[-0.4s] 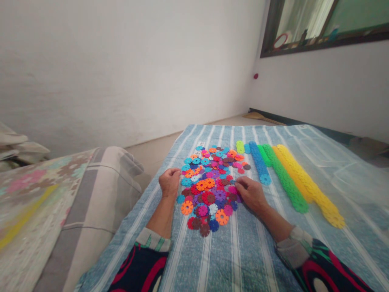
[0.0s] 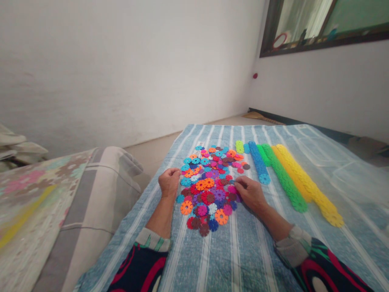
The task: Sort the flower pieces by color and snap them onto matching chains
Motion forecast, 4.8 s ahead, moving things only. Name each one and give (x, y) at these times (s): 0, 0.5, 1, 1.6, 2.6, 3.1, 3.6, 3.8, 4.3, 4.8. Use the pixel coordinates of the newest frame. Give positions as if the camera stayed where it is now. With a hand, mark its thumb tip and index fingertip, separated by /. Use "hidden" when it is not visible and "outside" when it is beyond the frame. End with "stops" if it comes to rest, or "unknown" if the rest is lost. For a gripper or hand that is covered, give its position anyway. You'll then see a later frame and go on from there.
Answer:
small light blue flower piece: (233, 182) (233, 182) (232, 182) (241, 163) (248, 143) (244, 147) stops
left hand: (179, 172)/(180, 170) (179, 172)/(181, 170) (185, 178)/(184, 180) (188, 179)/(184, 178) (186, 175)/(185, 175) (181, 174)/(182, 173) (180, 181)/(183, 183) (186, 184)/(186, 185) (187, 183)/(184, 186) (189, 178)/(189, 180)
right hand: (236, 183)/(235, 186) (236, 183)/(235, 187) (236, 183)/(235, 186) (245, 164)/(242, 165) (250, 149)/(250, 151) (219, 166)/(219, 169) (191, 184)/(197, 180) (193, 182)/(198, 178) (198, 180)/(201, 182) (198, 176)/(196, 179)

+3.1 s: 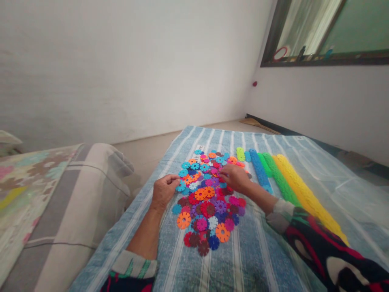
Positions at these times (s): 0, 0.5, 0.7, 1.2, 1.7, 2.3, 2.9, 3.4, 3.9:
small light blue flower piece: hidden hidden (185, 192) (186, 194) (191, 191) (196, 189) (251, 152) stops
left hand: (180, 181)/(180, 180) (178, 188)/(181, 190) (184, 192)/(184, 192) (186, 192)/(182, 194) (190, 187)/(188, 188) (193, 187)/(192, 187) (180, 177)/(180, 180) stops
right hand: (220, 174)/(220, 178) (190, 192)/(196, 187) (192, 190)/(198, 186) (198, 188)/(200, 190) (198, 184)/(196, 188) (199, 184)/(197, 189) (250, 155)/(249, 158) (252, 157)/(252, 159) (251, 159)/(253, 160)

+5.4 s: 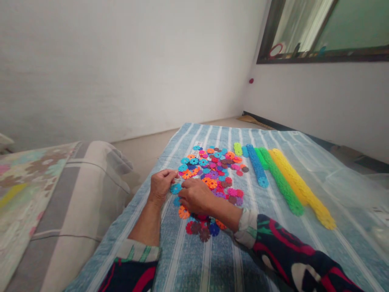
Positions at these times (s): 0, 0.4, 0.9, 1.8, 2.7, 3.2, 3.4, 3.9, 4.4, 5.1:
small light blue flower piece: (177, 202) (173, 188) (210, 160) (245, 148) stops
left hand: (178, 172)/(178, 176) (178, 172)/(177, 176) (178, 171)/(178, 176) (179, 171)/(179, 176) (180, 171)/(179, 176) (179, 172)/(179, 175) (178, 172)/(178, 173) (187, 177)/(190, 172) (186, 176)/(188, 174) (190, 174)/(189, 172)
right hand: (179, 201)/(183, 199) (175, 203)/(175, 201) (213, 166)/(211, 166) (249, 153)/(245, 153) (248, 154)/(247, 153) (245, 155)/(242, 155) (233, 163)/(231, 162) (209, 192)/(211, 193) (220, 178)/(221, 181) (221, 179)/(223, 179)

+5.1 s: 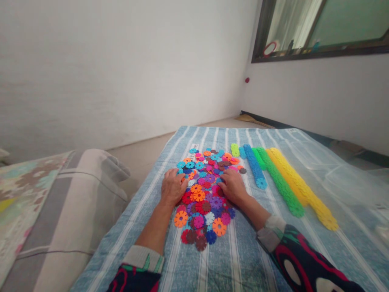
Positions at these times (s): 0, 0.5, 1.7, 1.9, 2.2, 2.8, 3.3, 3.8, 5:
small light blue flower piece: hidden (220, 181) (212, 180) (211, 180) (212, 174) (243, 151) (242, 151) (242, 152) (243, 154)
left hand: (186, 179)/(186, 177) (184, 178)/(183, 176) (208, 180)/(208, 181) (209, 182)/(210, 180) (206, 180)/(207, 179) (184, 172)/(184, 174) (185, 174)/(186, 175) (185, 174)/(186, 175) (205, 193)/(207, 185)
right hand: (219, 183)/(220, 182) (222, 181)/(222, 182) (212, 181)/(211, 183) (212, 182)/(210, 183) (216, 177)/(214, 179) (246, 154)/(245, 155) (246, 155)/(246, 156) (245, 157)/(245, 156) (210, 190)/(210, 188)

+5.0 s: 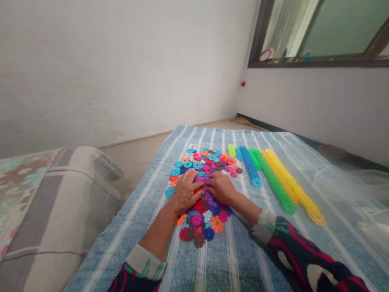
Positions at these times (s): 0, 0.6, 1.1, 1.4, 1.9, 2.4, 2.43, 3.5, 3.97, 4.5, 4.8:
small light blue flower piece: hidden hidden (206, 186) (213, 187) (226, 181) (226, 174) (226, 174) (240, 154) stops
left hand: (203, 192)/(205, 185) (192, 187)/(196, 184) (193, 187)/(196, 186) (197, 189)/(197, 189) (197, 187)/(198, 184) (196, 184)/(197, 183) stops
right hand: (208, 189)/(208, 188) (204, 187)/(206, 185) (208, 185)/(209, 185) (215, 187)/(216, 189) (228, 179)/(228, 181) (227, 178)/(226, 180) (227, 178)/(226, 180) (244, 156)/(244, 158) (229, 183)/(229, 184) (222, 196)/(223, 196) (223, 196)/(224, 196)

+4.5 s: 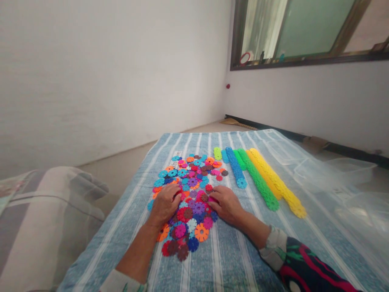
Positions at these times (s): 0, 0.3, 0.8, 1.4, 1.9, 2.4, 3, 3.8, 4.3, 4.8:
small light blue flower piece: hidden hidden hidden hidden (206, 195) (215, 186) (226, 159) (226, 161) stops
left hand: (181, 193)/(183, 191) (179, 194)/(183, 191) (184, 188)/(184, 188) (184, 190)/(184, 189) (201, 194)/(202, 197) (197, 191)/(200, 191) (172, 183)/(174, 184) (171, 184)/(173, 186) (178, 188)/(181, 189) (177, 191)/(182, 190)
right hand: (209, 203)/(210, 203) (209, 203)/(211, 203) (209, 203)/(210, 203) (209, 203)/(210, 202) (210, 196)/(208, 197) (218, 184)/(216, 188) (231, 158)/(232, 161) (225, 163)/(226, 166) (200, 182)/(202, 185) (199, 188)/(201, 189)

